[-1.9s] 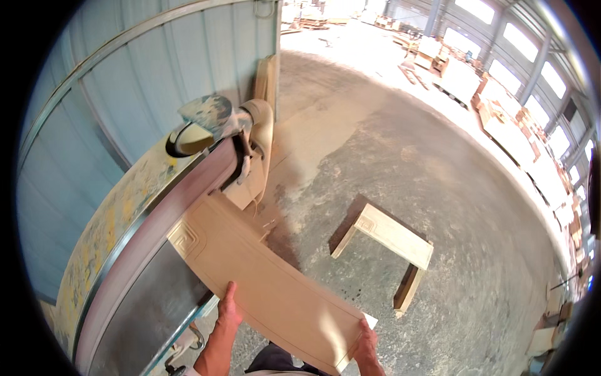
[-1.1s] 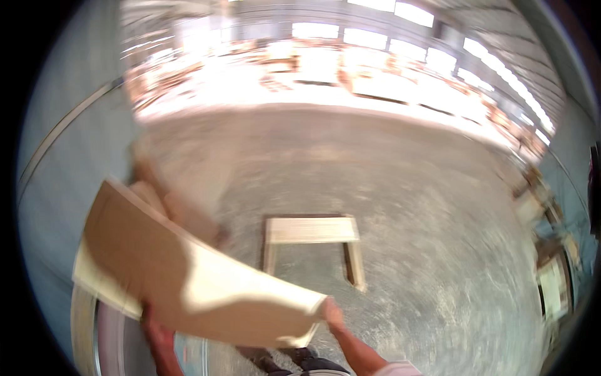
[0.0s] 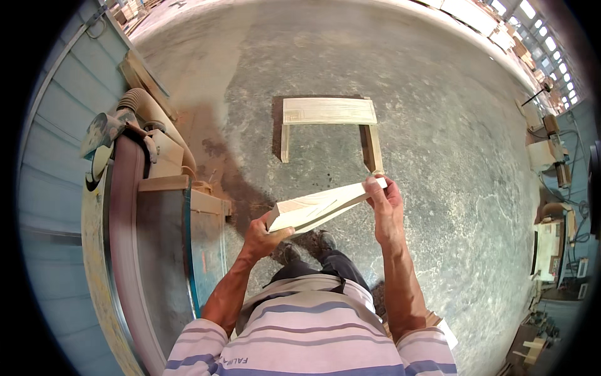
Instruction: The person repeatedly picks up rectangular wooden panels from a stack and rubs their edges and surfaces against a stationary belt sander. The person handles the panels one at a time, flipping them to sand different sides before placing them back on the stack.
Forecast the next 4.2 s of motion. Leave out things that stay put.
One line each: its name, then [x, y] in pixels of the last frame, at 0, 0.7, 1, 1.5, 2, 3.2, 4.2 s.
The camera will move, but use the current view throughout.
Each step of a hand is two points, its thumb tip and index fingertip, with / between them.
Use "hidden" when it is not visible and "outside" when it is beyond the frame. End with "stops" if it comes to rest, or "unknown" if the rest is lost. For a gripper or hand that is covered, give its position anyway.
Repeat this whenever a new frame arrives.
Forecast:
carved wooden panel: [324, 209] [320, 211] [319, 212] [317, 195] [215, 169] [229, 224] [226, 229]
left hand: [291, 231]/[287, 217] [284, 231]/[281, 220] [281, 231]/[278, 220] [278, 221]/[274, 208] [193, 207]/[186, 191] [209, 238]/[215, 237] [193, 245]/[203, 236]
right hand: [378, 180]/[373, 178] [306, 232]/[301, 207] [356, 214]/[363, 192] [394, 209]/[394, 205] [381, 192]/[376, 201] [343, 187]/[332, 189] [326, 198]/[321, 205]

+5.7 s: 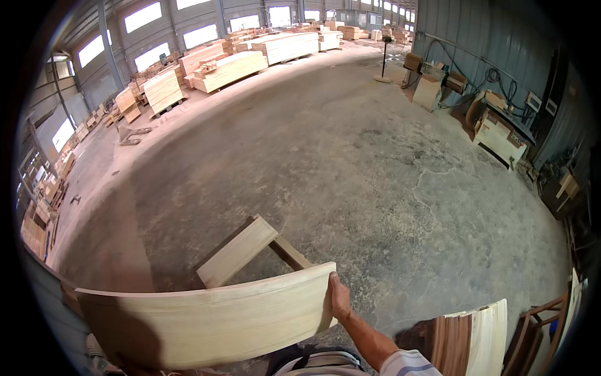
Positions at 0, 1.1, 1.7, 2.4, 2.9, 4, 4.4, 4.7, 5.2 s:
carved wooden panel: [211, 324] [202, 251] [211, 232] [214, 239] [234, 252] [243, 263] [242, 264] [244, 262] [246, 261]
left hand: [115, 353]/[117, 339] [127, 297]/[128, 295] [154, 277]/[160, 285] [168, 281]/[171, 288] [199, 284]/[199, 292] [212, 285]/[210, 293] [209, 287]/[210, 293] [207, 290]/[209, 296] [207, 290]/[207, 298]
right hand: [335, 274]/[323, 280] [291, 203]/[291, 211] [275, 167]/[278, 177] [267, 178]/[273, 185] [277, 199]/[283, 203] [280, 221]/[287, 224] [277, 223]/[282, 227] [276, 226]/[283, 228] [273, 227]/[280, 229]

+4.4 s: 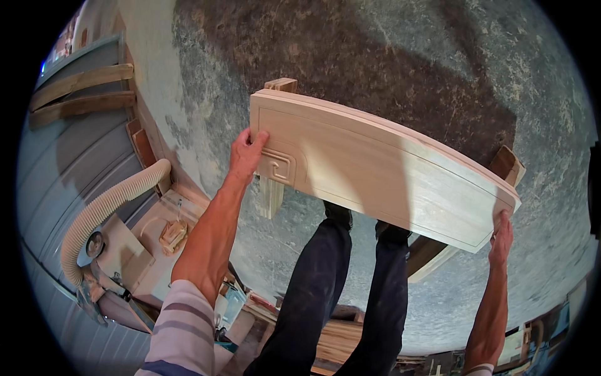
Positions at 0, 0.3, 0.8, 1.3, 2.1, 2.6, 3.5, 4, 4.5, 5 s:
carved wooden panel: [385, 172] [399, 179] [408, 184] [394, 174] [357, 161] [374, 166] [402, 179] [397, 180] [415, 186] [420, 187]
left hand: [267, 132]/[262, 129] [258, 133]/[256, 132] [258, 127]/[252, 125] [270, 130]/[263, 129] [267, 166]/[268, 166] [270, 170]/[271, 170] [252, 148]/[251, 142] [250, 147]/[240, 135] [407, 168]/[412, 141] [409, 167]/[415, 140]
right hand: [505, 213]/[497, 214] [500, 211]/[495, 211] [497, 211]/[493, 215] [503, 216]/[499, 217] [337, 126]/[344, 109] [339, 127]/[345, 112] [505, 203]/[500, 201] [507, 213]/[505, 212] [434, 234]/[423, 225] [432, 232]/[420, 223]

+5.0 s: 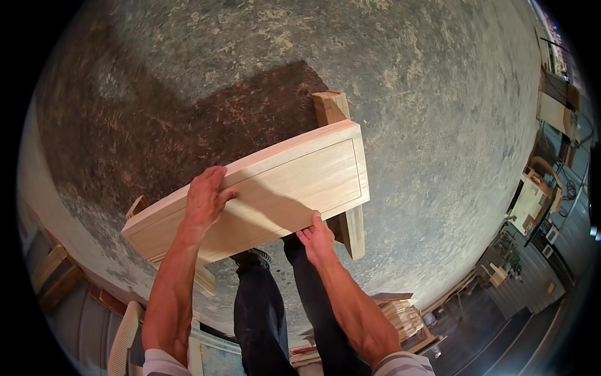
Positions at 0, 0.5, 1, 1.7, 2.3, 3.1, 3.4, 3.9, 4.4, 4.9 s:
carved wooden panel: [252, 202] [241, 207] stops
left hand: [236, 194]/[226, 171] [232, 199]/[210, 166] [191, 327]/[182, 307] [149, 351]/[147, 335] [165, 342]/[168, 337] outside [225, 362]/[224, 356] [261, 372]/[260, 367] outside outside/[327, 374]
right hand: [318, 213]/[306, 213] [322, 228]/[324, 228] [378, 289]/[371, 288] [378, 327]/[374, 327] [404, 342]/[393, 332] [392, 325]/[384, 323] [400, 339]/[393, 339] [399, 345]/[397, 341] [374, 329]/[371, 324] [348, 363]/[344, 358]

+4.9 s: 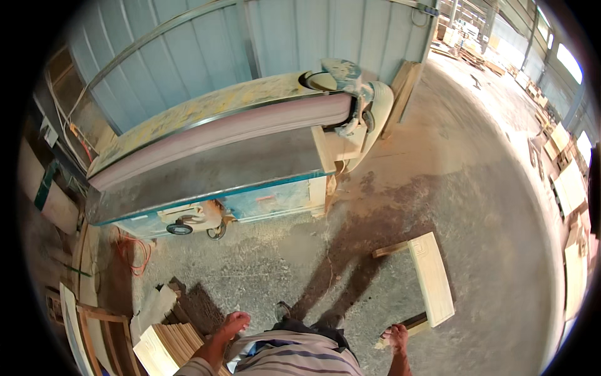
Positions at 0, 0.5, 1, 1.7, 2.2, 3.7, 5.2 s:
carved wooden panel: [160, 357] [160, 357] [160, 357] [160, 357] [160, 357] outside outside
left hand: [248, 318]/[248, 317] [223, 313]/[228, 315] outside outside outside outside outside
right hand: [394, 327]/[392, 324] [367, 313]/[366, 317] [326, 261]/[328, 264] [260, 274]/[262, 273] [203, 301]/[206, 301] [167, 329]/[169, 324] outside

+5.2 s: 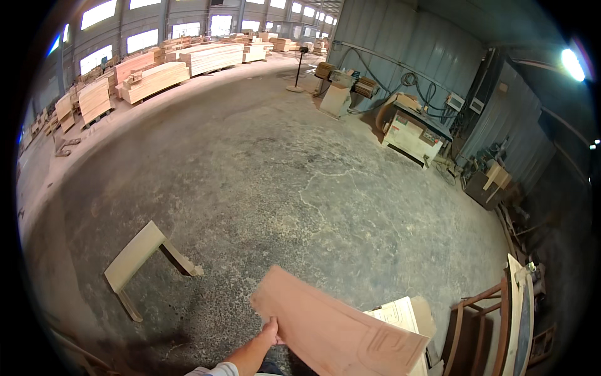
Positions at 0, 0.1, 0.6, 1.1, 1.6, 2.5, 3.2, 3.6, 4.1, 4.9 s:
carved wooden panel: [333, 331] [315, 328] [261, 308] [250, 308] [244, 324] [200, 342] [177, 365] outside outside hidden
left hand: [272, 316]/[278, 322] [261, 315]/[276, 317] [201, 306]/[217, 296] [195, 324]/[208, 310] [211, 351]/[216, 341] outside/[175, 371] outside outside unknown
right hand: outside outside [362, 342]/[361, 341] [360, 319]/[349, 326] [350, 294]/[341, 300] [301, 291]/[293, 294] [217, 273]/[215, 268] [169, 270]/[169, 272] [123, 308]/[134, 321] outside

